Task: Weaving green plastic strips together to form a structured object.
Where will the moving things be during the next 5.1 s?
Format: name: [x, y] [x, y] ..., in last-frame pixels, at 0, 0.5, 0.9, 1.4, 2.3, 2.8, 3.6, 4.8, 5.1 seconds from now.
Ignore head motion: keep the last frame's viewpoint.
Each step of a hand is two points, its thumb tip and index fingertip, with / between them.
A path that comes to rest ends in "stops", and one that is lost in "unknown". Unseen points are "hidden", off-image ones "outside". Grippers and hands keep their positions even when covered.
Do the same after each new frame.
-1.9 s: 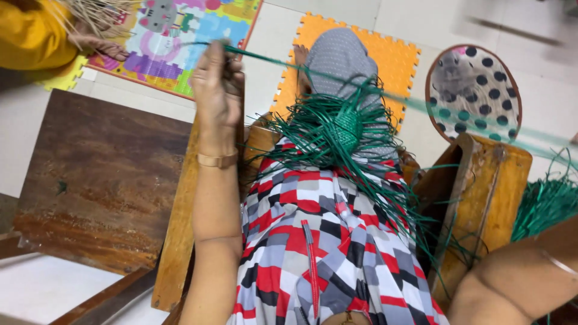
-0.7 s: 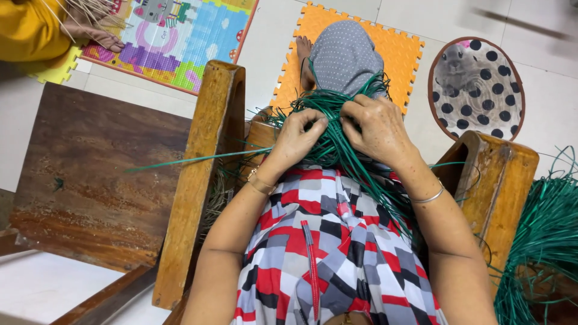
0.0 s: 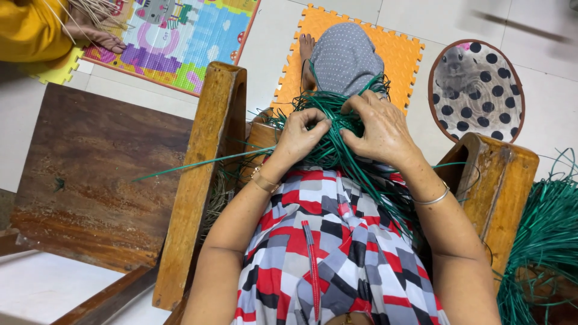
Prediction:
partly woven green plastic piece: [336, 132] [338, 132] [338, 140] [340, 137] [346, 139] [346, 140] [347, 140] [352, 130] [357, 132]
long green plastic strip: [330, 134] [333, 134] [330, 135] [338, 128] [338, 123] [337, 122] [334, 125] hidden hidden
left hand: [328, 121]/[330, 123] [331, 124]/[332, 126] [331, 129]/[337, 128] [334, 128]/[337, 129] [337, 130]/[337, 128] [337, 127]/[336, 130] [337, 124]/[334, 131] [340, 124]/[328, 135] [346, 127]/[339, 134]
right hand: [342, 132]/[345, 113] [345, 133]/[347, 110] [336, 130]/[336, 128] [344, 135]/[342, 115] [340, 122]/[336, 121] [341, 122]/[339, 120] [354, 128]/[356, 122] outside unknown

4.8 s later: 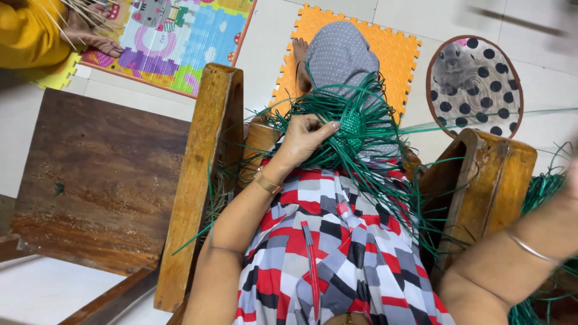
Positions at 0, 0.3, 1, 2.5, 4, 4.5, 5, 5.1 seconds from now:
left hand: [336, 124]/[325, 134] [343, 126]/[336, 133] [291, 51]/[290, 57] [331, 120]/[339, 139] [348, 143]/[342, 137] [349, 143]/[343, 138] [347, 144]/[340, 142] [346, 144]/[338, 143]

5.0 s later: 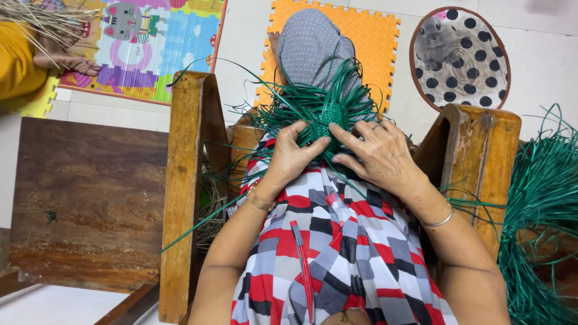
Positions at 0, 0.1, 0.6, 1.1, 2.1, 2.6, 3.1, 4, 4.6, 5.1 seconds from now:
tied bundle of green plastic strips: [524, 217] [524, 217] [524, 217] [524, 217] [524, 217] [524, 217] [517, 223] [562, 157] [508, 168] [510, 163]
left hand: [326, 137]/[319, 136] [325, 137]/[318, 137] [325, 139]/[318, 139] [327, 143]/[320, 142] [331, 144]/[323, 147] [323, 134]/[316, 139] [305, 123]/[304, 113] [414, 133]/[423, 129] [469, 146]/[473, 144] [466, 153]/[470, 154]
right hand: [334, 157]/[328, 126] [333, 156]/[327, 126] [338, 139]/[328, 127] [327, 130]/[329, 129] [336, 136]/[343, 135] [470, 132]/[457, 131] [512, 203]/[555, 225] [569, 135]/outside [510, 154]/[540, 155] [495, 178]/[518, 178]

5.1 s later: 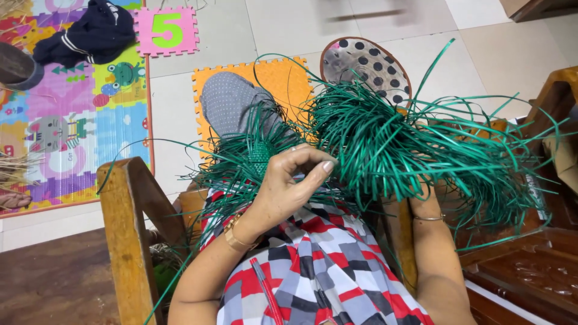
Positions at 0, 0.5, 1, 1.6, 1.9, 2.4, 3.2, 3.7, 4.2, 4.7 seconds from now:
tied bundle of green plastic strips: [414, 149] [415, 144] [410, 140] [414, 143] [415, 137] [409, 152] [387, 200] stops
long green plastic strip: hidden hidden hidden hidden hidden [51, 218] [258, 178] [258, 157] [253, 136] [205, 151]
left hand: [331, 164]/[337, 163] [345, 176]/[349, 174] [364, 175]/[371, 169] [369, 159]/[380, 158] [359, 173]/[353, 168] outside [257, 187]/[255, 181] [210, 166]/[214, 161] [70, 190]/[69, 188] outside
right hand: [408, 164]/[424, 159] [400, 138]/[414, 132] [393, 154]/[412, 144] [400, 145]/[410, 140] [397, 143]/[403, 144] unknown

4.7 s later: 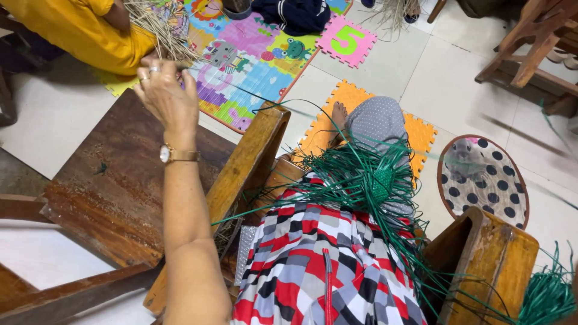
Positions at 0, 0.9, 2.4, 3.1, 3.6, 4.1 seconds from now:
long green plastic strip: [379, 144] [384, 199] [395, 190] [393, 200] [387, 196] [388, 185]
left hand: [186, 75]/[182, 72] [382, 197]/[385, 187] [266, 119]/[271, 105] [384, 206]/[389, 207] [371, 169]/[365, 169] [270, 105]/[272, 104]
right hand: [561, 224]/[558, 225] [396, 197]/[390, 207] [512, 255]/[515, 231] [400, 211]/[394, 205] [401, 213]/[399, 216] [481, 246]/[471, 242]

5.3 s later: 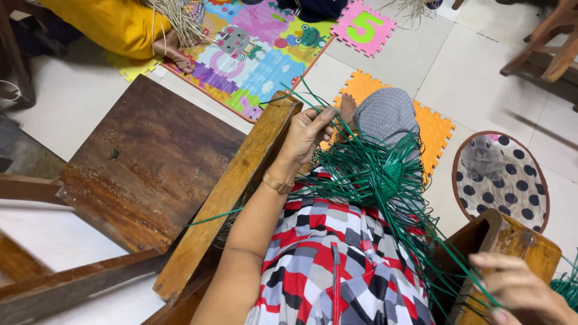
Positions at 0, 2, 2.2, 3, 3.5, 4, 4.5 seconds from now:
long green plastic strip: [411, 208] [426, 154] [368, 133] [382, 169] stops
left hand: [332, 113]/[339, 113] [262, 81]/[265, 75] [198, 100]/[198, 81] [378, 170]/[379, 169] [376, 168]/[379, 173] [376, 169]/[377, 164] [370, 162]/[372, 169]

